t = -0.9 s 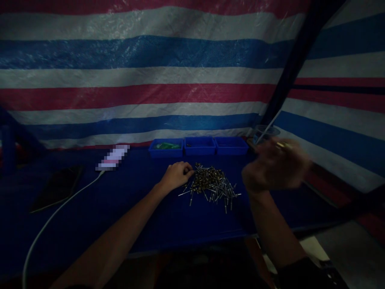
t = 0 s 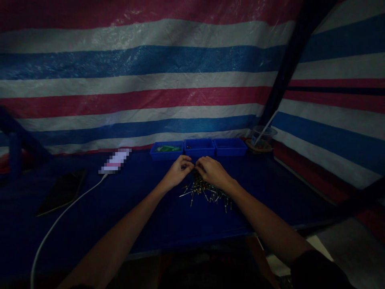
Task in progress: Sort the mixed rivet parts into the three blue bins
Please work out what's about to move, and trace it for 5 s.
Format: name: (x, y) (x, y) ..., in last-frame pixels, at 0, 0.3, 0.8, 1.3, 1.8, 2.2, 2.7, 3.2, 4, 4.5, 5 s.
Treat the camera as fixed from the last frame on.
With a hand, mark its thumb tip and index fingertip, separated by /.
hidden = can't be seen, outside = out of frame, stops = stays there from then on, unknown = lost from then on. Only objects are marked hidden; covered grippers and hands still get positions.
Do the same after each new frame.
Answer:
metal rivet: (195, 165) (246, 162) (237, 142) hidden hidden hidden hidden hidden hidden hidden hidden
metal rivet: hidden hidden hidden (194, 164) (273, 163) hidden hidden hidden hidden hidden hidden
metal rivet: hidden hidden hidden hidden hidden hidden (195, 168) (246, 176) hidden hidden hidden
metal rivet: hidden hidden hidden hidden hidden hidden hidden hidden (196, 166) (232, 129) hidden
left hand: (194, 166)/(191, 160) (195, 170)/(195, 164) (194, 173)/(194, 173) (193, 164)/(193, 162) (198, 174)/(200, 171) (196, 175)/(196, 175) (193, 166)/(193, 168) (196, 174)/(198, 169) (193, 165)/(194, 161) (194, 169)/(192, 167) (188, 172)/(188, 175)
right hand: (197, 167)/(197, 168) (242, 165)/(245, 159) (231, 139)/(235, 134) (196, 169)/(196, 170) (263, 157)/(271, 149) (218, 147)/(222, 140) (195, 171)/(196, 169) (230, 168)/(226, 163) (201, 167)/(200, 167) (234, 133)/(230, 132) (222, 151)/(222, 147)

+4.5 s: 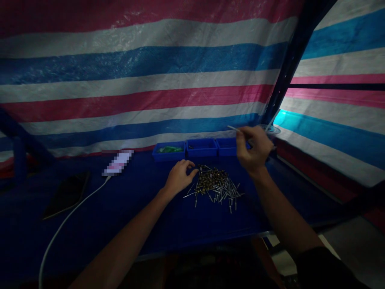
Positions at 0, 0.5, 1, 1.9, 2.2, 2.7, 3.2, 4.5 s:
metal rivet: hidden hidden hidden hidden (194, 171) (198, 173) (235, 166) hidden
left hand: (197, 170)/(194, 167) (190, 172)/(190, 176) (195, 168)/(195, 173) (188, 180)/(188, 181) (193, 170)/(193, 172) (198, 172)/(196, 175) (196, 166)/(195, 167) (199, 166)/(197, 162)
right hand: (236, 133)/(233, 132) (224, 150)/(224, 146) (202, 170)/(203, 168) (217, 156)/(218, 148) (194, 180)/(195, 172) (198, 179)/(200, 176) (223, 170)/(232, 161) (202, 170)/(200, 167)

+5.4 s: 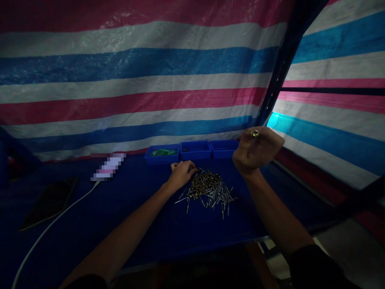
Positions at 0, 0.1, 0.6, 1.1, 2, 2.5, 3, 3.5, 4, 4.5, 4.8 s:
metal rivet: (255, 134) (262, 148) hidden hidden hidden hidden hidden hidden hidden hidden hidden
metal rivet: hidden hidden hidden hidden (192, 165) (241, 147) hidden hidden hidden hidden hidden
metal rivet: hidden hidden hidden hidden hidden hidden hidden (191, 166) (236, 132) hidden hidden
left hand: (197, 170)/(195, 170) (197, 170)/(194, 171) (194, 165)/(195, 171) (194, 166)/(197, 169) (193, 167)/(190, 158) (195, 182)/(195, 181) (192, 183)/(194, 183) (190, 164)/(191, 170) (193, 178)/(196, 176) (193, 174)/(193, 174) (192, 165)/(194, 167)
right hand: (248, 137)/(250, 136) (249, 145)/(248, 145) (202, 161)/(202, 156) (211, 154)/(210, 150) (194, 171)/(190, 167) (228, 149)/(237, 142) (196, 174)/(197, 157) (191, 174)/(191, 169) (224, 136)/(231, 124) (198, 170)/(195, 166) (194, 167)/(195, 167)

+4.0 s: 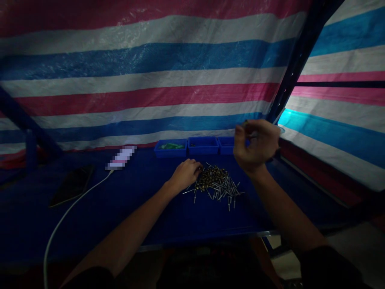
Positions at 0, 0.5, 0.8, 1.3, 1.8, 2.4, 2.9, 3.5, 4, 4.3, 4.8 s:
metal rivet: hidden hidden (200, 158) (213, 123) hidden hidden hidden hidden hidden hidden hidden
metal rivet: hidden hidden hidden hidden (200, 160) (217, 121) hidden hidden hidden hidden hidden
metal rivet: hidden hidden hidden hidden hidden hidden hidden (203, 167) (201, 158) (203, 154) hidden
left hand: (199, 171)/(202, 169) (199, 166)/(199, 167) (199, 158)/(200, 160) (203, 172)/(205, 171) (198, 157)/(199, 158) (194, 170)/(197, 168) (192, 160)/(194, 158) (202, 170)/(200, 170) (199, 163)/(200, 160) (202, 159)/(200, 154) (198, 161)/(198, 163)
right hand: (234, 127)/(241, 114) (205, 163)/(202, 159) (201, 160)/(202, 159) (213, 128)/(216, 126) (199, 161)/(200, 160) (216, 128)/(219, 121) (198, 161)/(199, 161) (224, 146)/(229, 146) (201, 159)/(201, 159) (208, 152)/(207, 152) (212, 155)/(213, 152)

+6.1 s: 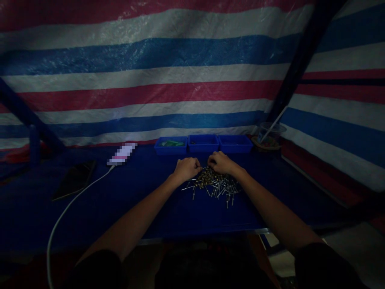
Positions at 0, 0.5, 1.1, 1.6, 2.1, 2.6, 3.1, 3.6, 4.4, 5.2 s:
metal rivet: hidden hidden (190, 178) (198, 154) hidden hidden hidden hidden hidden hidden
metal rivet: hidden hidden hidden hidden (190, 173) (197, 159) (199, 157) hidden hidden hidden
metal rivet: (187, 188) (187, 188) (187, 188) (187, 188) (187, 188) (187, 188) (187, 188) (191, 182) (214, 137) hidden
left hand: (201, 168)/(199, 168) (197, 161)/(198, 163) (184, 177)/(186, 179) (190, 161)/(190, 161) (186, 174)/(186, 175) (195, 161)/(194, 162) (195, 161)/(196, 160) (185, 183)/(186, 185) (198, 177)/(191, 179) (191, 160)/(191, 168)
right hand: (210, 164)/(208, 165) (210, 161)/(208, 163) (225, 145)/(225, 144) (204, 151)/(204, 152) (213, 152)/(213, 146) (200, 158)/(199, 158) (203, 154)/(200, 155) (229, 142)/(231, 137) (221, 138)/(219, 141) (196, 165)/(197, 166)

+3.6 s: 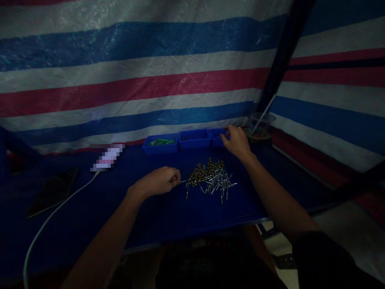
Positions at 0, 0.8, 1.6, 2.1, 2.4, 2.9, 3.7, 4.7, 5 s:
metal rivet: (183, 181) (203, 132) hidden hidden hidden hidden hidden hidden hidden
metal rivet: (187, 193) (187, 193) (187, 193) (184, 187) (183, 165) (190, 155) hidden hidden hidden
metal rivet: hidden hidden hidden hidden hidden hidden hidden (189, 173) (185, 162)
left hand: (178, 182)/(179, 185) (190, 176)/(184, 178) (182, 159)/(182, 167) (180, 190)/(180, 190) (180, 168)/(181, 169) (187, 162)/(186, 157) (184, 162)/(184, 167) (185, 175)/(187, 176) (184, 160)/(185, 166)
right hand: (221, 136)/(222, 131) (211, 133)/(210, 136) (188, 163)/(188, 164) (222, 136)/(226, 133) (186, 166)/(185, 162) (199, 151)/(198, 152) (187, 166)/(189, 165) (204, 146)/(205, 138) (186, 165)/(188, 163)

